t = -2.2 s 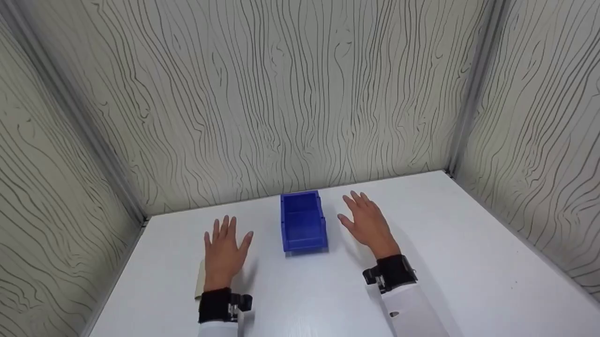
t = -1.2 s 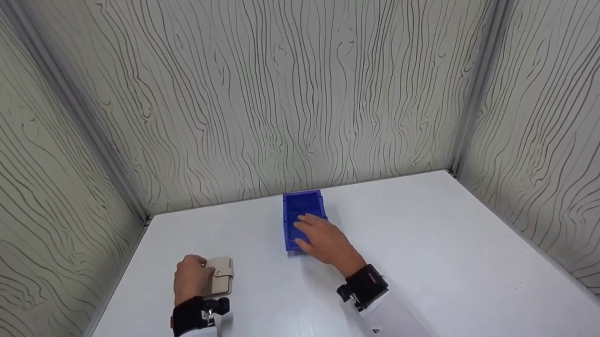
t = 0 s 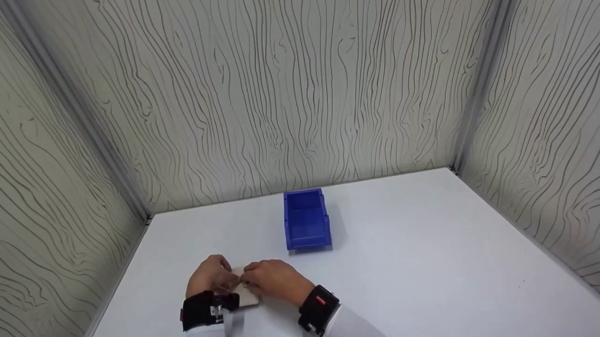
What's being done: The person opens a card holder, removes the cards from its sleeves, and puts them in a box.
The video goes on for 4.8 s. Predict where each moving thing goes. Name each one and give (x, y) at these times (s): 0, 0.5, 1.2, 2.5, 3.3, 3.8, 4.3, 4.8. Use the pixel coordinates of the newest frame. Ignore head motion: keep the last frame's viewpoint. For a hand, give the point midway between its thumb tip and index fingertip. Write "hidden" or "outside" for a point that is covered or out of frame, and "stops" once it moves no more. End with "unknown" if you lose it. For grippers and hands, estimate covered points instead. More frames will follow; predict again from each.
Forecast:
beige card holder: (243, 287) (252, 290) (287, 289) (318, 285) stops
left hand: (241, 285) (252, 286) (281, 283) (312, 279) stops
right hand: (254, 292) (266, 292) (298, 288) (330, 284) (328, 286) (333, 284) (333, 284) (339, 279)

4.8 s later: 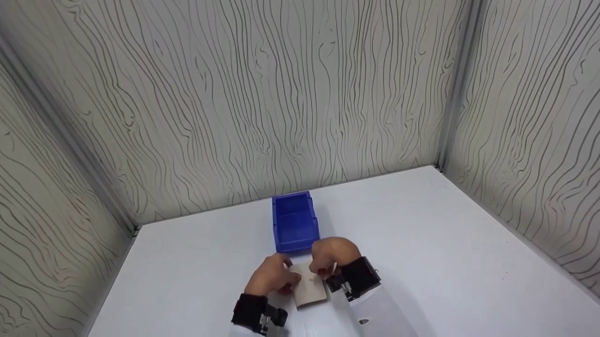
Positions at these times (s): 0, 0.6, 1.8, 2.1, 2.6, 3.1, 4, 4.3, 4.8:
beige card holder: (307, 285) (308, 284) (308, 284) (311, 285) (313, 284) (313, 284) (296, 286) stops
left hand: (304, 283) (304, 283) (302, 282) (311, 274) (317, 277) (316, 279) (277, 285) (273, 288) (271, 292)
right hand: (329, 280) (349, 279) stops

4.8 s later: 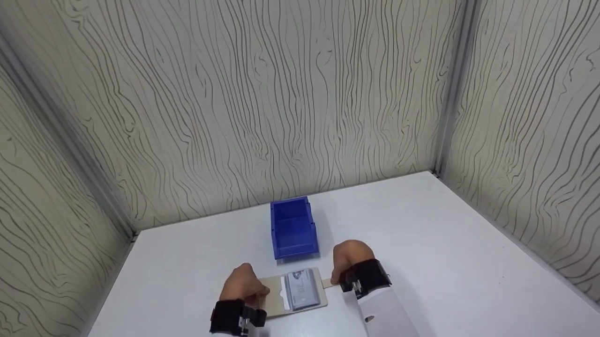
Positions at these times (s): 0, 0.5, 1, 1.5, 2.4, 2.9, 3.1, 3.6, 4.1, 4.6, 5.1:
left hand: (269, 297) (277, 297) (285, 302) (284, 301) (294, 295) (294, 294) (292, 294) (293, 295) (293, 294) (292, 295) (296, 293)
right hand: (346, 287) (346, 287) (342, 287) (327, 293) (323, 292) (318, 296) (313, 297) (311, 303) (312, 301) (316, 300) (318, 301)

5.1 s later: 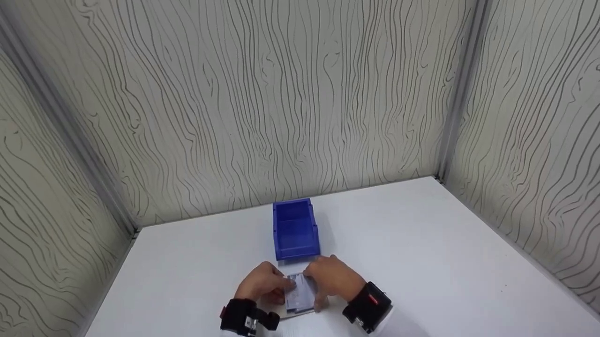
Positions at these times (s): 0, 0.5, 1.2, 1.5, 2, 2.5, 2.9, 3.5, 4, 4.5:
pale gray printed card: (298, 292) (294, 291) (294, 292) (292, 291) (288, 291) (289, 289) (289, 289) (274, 275) (282, 216) (296, 210)
left hand: (297, 295) (294, 297) (293, 295) (292, 295) (289, 295) (290, 294) (290, 293) (278, 275) (285, 222) (296, 213)

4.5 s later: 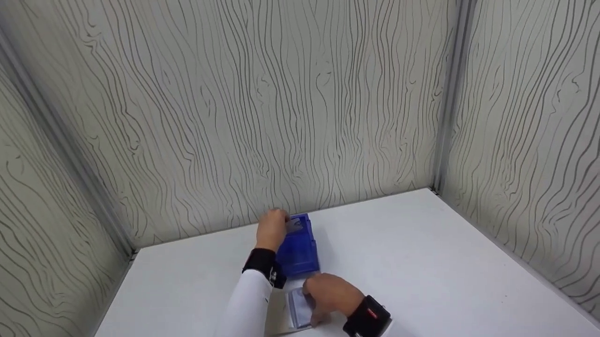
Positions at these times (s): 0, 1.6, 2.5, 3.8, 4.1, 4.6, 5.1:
pale gray printed card: (293, 226) (293, 247) stops
left hand: (294, 229) (293, 238) (290, 317) (291, 316) (291, 316) (278, 307) (273, 303)

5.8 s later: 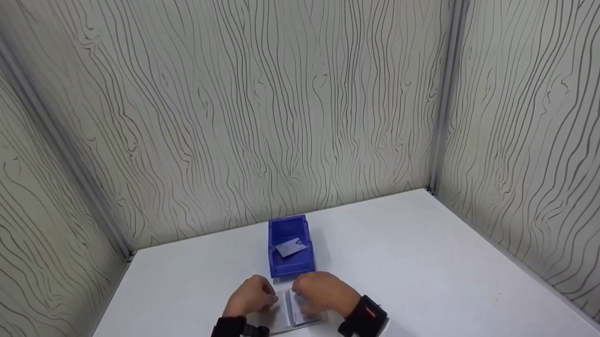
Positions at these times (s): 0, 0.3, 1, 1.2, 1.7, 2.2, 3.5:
left hand: (282, 307) (293, 315) stops
right hand: (308, 314) (321, 317) (316, 318) (316, 318) (317, 318) (319, 317) (309, 318)

